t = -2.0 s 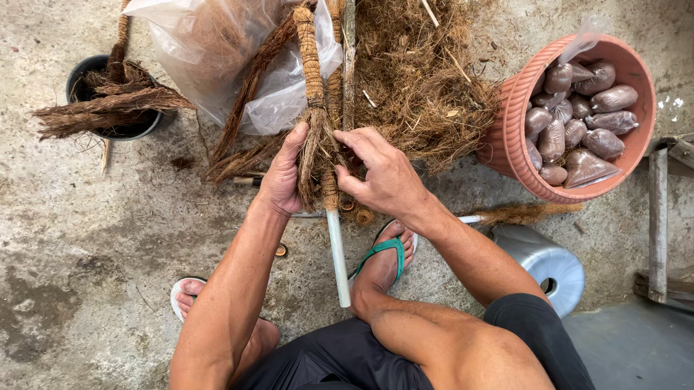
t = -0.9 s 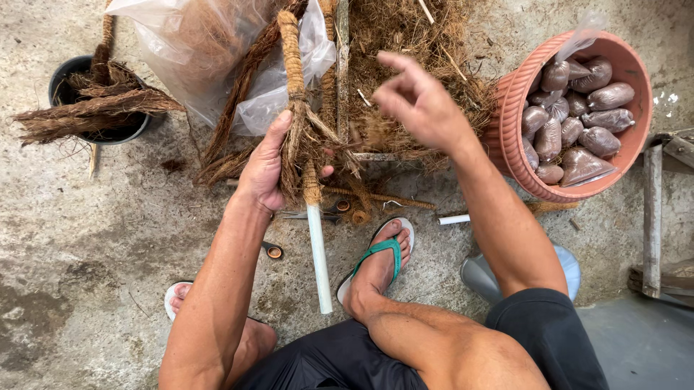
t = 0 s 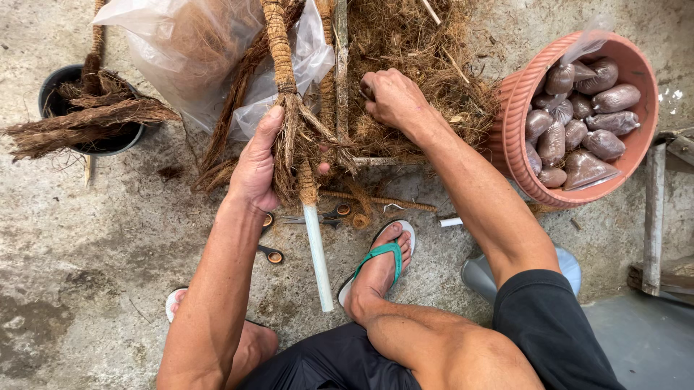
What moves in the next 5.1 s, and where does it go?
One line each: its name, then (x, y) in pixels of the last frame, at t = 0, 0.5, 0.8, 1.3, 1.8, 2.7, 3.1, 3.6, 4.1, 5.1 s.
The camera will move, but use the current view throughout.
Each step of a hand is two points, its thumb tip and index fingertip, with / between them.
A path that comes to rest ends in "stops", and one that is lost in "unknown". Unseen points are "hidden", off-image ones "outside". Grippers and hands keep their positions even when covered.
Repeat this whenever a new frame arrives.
coir-wrapped pipe pole with husk bundle: (298, 143) (294, 143) (292, 141) (281, 140) (282, 140) (288, 138) (290, 138) (280, 133) (269, 129) (251, 130)
tuft of coconut fiber: hidden hidden (364, 133) (395, 105) (377, 133) (417, 115) (382, 135) hidden hidden hidden
short white stick: (364, 77) (367, 63) stops
left hand: (275, 109)/(303, 116) (268, 109)/(296, 112) (265, 108)/(294, 112) (250, 106)/(283, 109) (252, 104)/(280, 107) (260, 100)/(292, 110) (262, 102)/(293, 111) (246, 96)/(282, 98) (223, 91)/(265, 88) (190, 89)/(246, 91)
right hand: (373, 105)/(372, 99) (382, 81)/(369, 57) (371, 146)/(366, 138) (390, 106)/(380, 97) (374, 135)/(365, 134) (396, 113)/(391, 96) (394, 136)/(387, 90) (391, 163)/(382, 140) (378, 134)/(359, 109) (408, 89)/(380, 96)

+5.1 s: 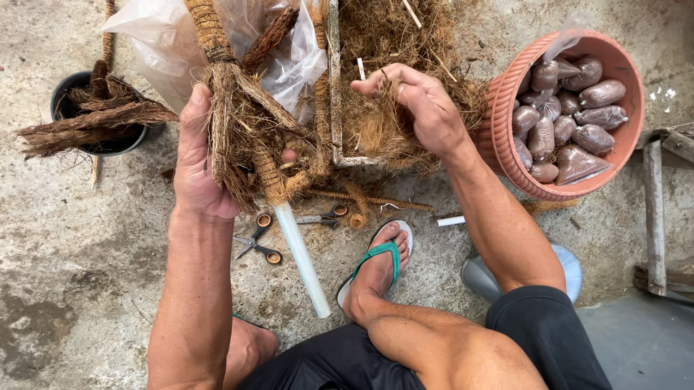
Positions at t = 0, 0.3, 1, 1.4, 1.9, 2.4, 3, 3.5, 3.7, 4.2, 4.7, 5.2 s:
coir-wrapped pipe pole with husk bundle: (249, 128) (253, 129) (284, 137) (283, 138) (287, 140) (296, 146) (298, 149) (310, 148) (311, 148) (309, 142) (302, 143) (304, 147)
clump of coconut fiber: (390, 110) (378, 117) (325, 150) (328, 150) (334, 161) (343, 143) hidden hidden hidden hidden hidden hidden
left hand: (191, 89)/(244, 91) (199, 90)/(244, 86) (252, 101)/(286, 100) (252, 104)/(285, 107) (259, 105)/(293, 103) (272, 108)/(305, 107) (280, 114)/(294, 104) (295, 121)/(302, 103) (295, 124)/(301, 102) (303, 138)/(293, 101) (267, 151)/(282, 110) (283, 145)/(288, 106)
right hand: (401, 88)/(374, 95) (383, 82)/(370, 91) (332, 145)/(310, 117) (346, 147)/(325, 129) (336, 165)/(351, 163) (346, 137)/(356, 118) (324, 165)/(316, 130) (330, 146)/(322, 116) (344, 151)/(329, 112) (332, 146)/(336, 118) (323, 168)/(322, 145) (336, 162)/(343, 144)

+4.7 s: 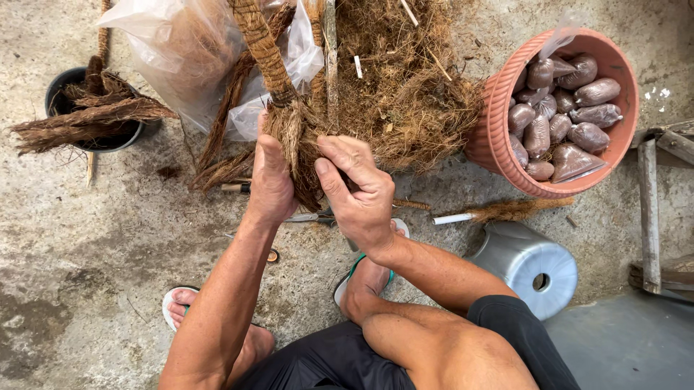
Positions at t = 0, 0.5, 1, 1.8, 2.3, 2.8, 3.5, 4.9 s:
coir-wrapped pipe pole with husk bundle: (299, 141) (301, 144) (300, 150) (305, 153) (301, 151) (302, 146) (308, 150) (295, 155)
left hand: (264, 149)/(279, 108) (280, 142)/(285, 104) (281, 147)/(281, 109) (288, 150)/(287, 107) (286, 151)/(280, 106) (281, 148)/(285, 105) (296, 155)/(292, 109) (316, 177)/(297, 120)
right hand: (320, 166)/(319, 142) (333, 160)/(340, 142) (320, 180)/(329, 155) (325, 181)/(333, 161) (324, 175)/(332, 156) (325, 169)/(337, 145) (327, 155)/(344, 148) (331, 171)/(320, 159)

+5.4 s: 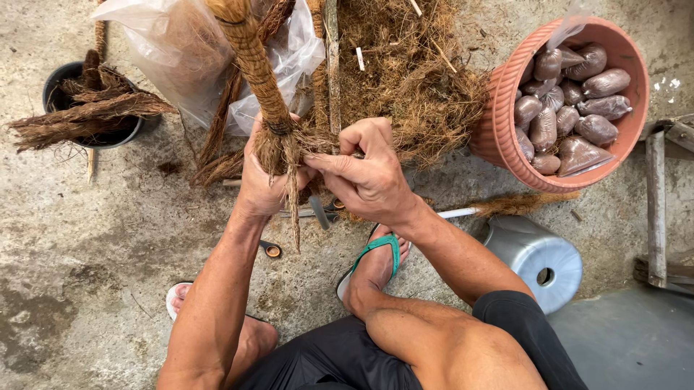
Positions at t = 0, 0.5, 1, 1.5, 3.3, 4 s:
coir-wrapped pipe pole with husk bundle: (287, 149) (284, 145) (277, 145) (253, 131) outside outside
left hand: (313, 169)/(293, 118) (309, 162)/(292, 115) (305, 163)/(284, 110) (274, 153)/(255, 97) outside outside
right hand: (325, 170)/(310, 159) (326, 164)/(322, 129) (316, 167)/(301, 134) (402, 144)/(396, 122) (413, 149)/(421, 98) (327, 118)/(316, 109)

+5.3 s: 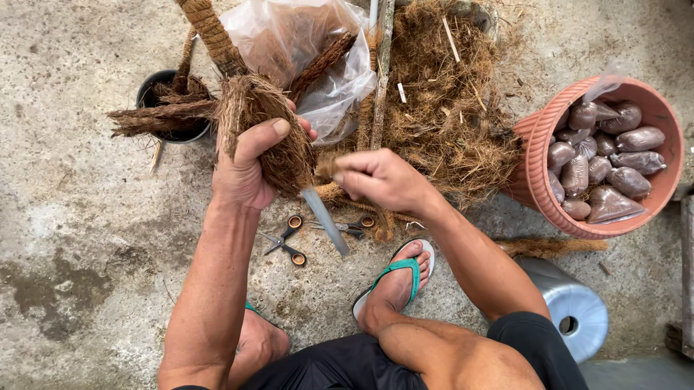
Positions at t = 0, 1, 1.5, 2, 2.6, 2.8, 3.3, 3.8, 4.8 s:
coir-wrapped pipe pole with husk bundle: (264, 121) (297, 130) (304, 132) (320, 137) (330, 145) (328, 146) (333, 150) (334, 151) (340, 149)
left hand: (282, 126)/(288, 102) (323, 131)/(297, 105) (331, 138)/(301, 111) (350, 143)/(316, 108) (360, 155)/(323, 112) (358, 163)/(324, 111) (354, 177)/(329, 117) (358, 174)/(341, 122) (369, 169)/(342, 122)
right hand: (338, 181)/(327, 184) (343, 183)/(336, 157) (330, 188)/(341, 143) (346, 157)/(350, 136) (344, 156)/(349, 151) (347, 166)/(351, 150) (358, 180)/(350, 154) (397, 188)/(367, 179) (361, 176)/(370, 152)

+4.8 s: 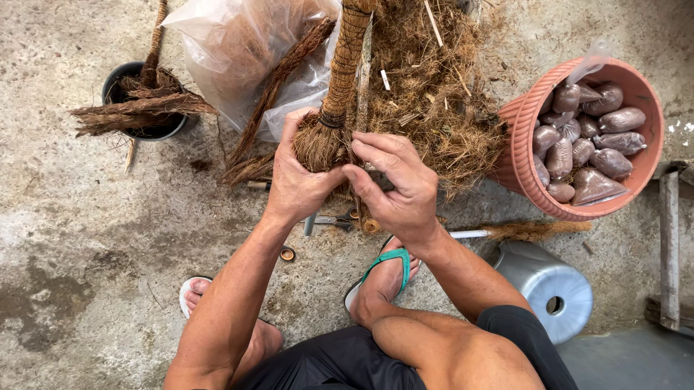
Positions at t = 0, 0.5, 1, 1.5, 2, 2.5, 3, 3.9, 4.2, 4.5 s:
coir-wrapped pipe pole with husk bundle: (324, 143) (326, 145) (333, 150) (315, 147) (292, 143) (273, 134) (235, 126) (312, 154) (318, 158) (363, 174)
left hand: (355, 163)/(325, 114) (353, 166)/(331, 116) (350, 184)/(331, 116) (336, 161)/(316, 115) (317, 159)/(295, 107) (286, 144)/(272, 94) (249, 138)/(235, 83) (337, 185)/(314, 115) (345, 184)/(327, 116) (377, 205)/(364, 141)
right hand: (348, 171)/(355, 145) (347, 170)/(349, 144) (342, 209)/(349, 146) (395, 159)/(399, 100) (348, 176)/(344, 160) (342, 208)/(342, 193) (390, 172)/(384, 165) (339, 190)/(338, 158) (377, 179)/(362, 160) (352, 228)/(357, 115)

